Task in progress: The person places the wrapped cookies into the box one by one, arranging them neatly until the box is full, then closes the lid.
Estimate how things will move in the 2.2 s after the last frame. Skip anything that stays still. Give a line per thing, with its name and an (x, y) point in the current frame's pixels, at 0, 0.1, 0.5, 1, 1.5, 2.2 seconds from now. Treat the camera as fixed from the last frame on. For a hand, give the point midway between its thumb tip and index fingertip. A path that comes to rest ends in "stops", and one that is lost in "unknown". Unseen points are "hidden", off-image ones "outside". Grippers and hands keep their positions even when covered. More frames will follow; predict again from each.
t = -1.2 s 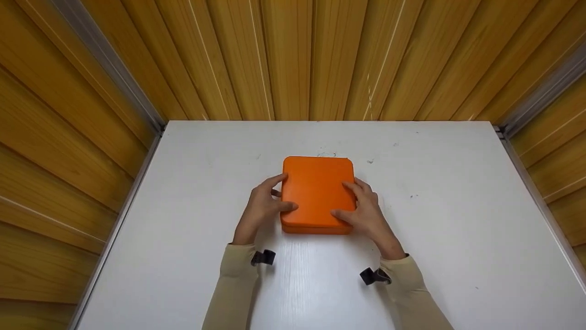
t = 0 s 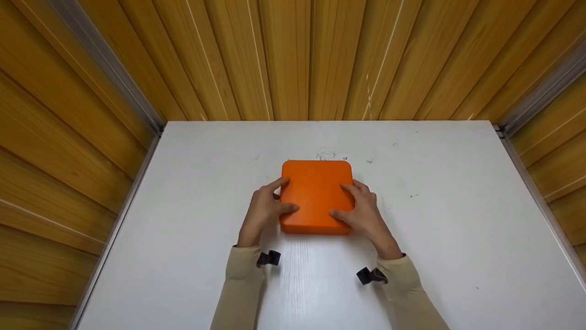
left hand: (298, 195) (298, 195) (297, 195) (291, 177) (294, 172) (294, 172)
right hand: (342, 201) (342, 201) (342, 199) (347, 181) (346, 173) (347, 172)

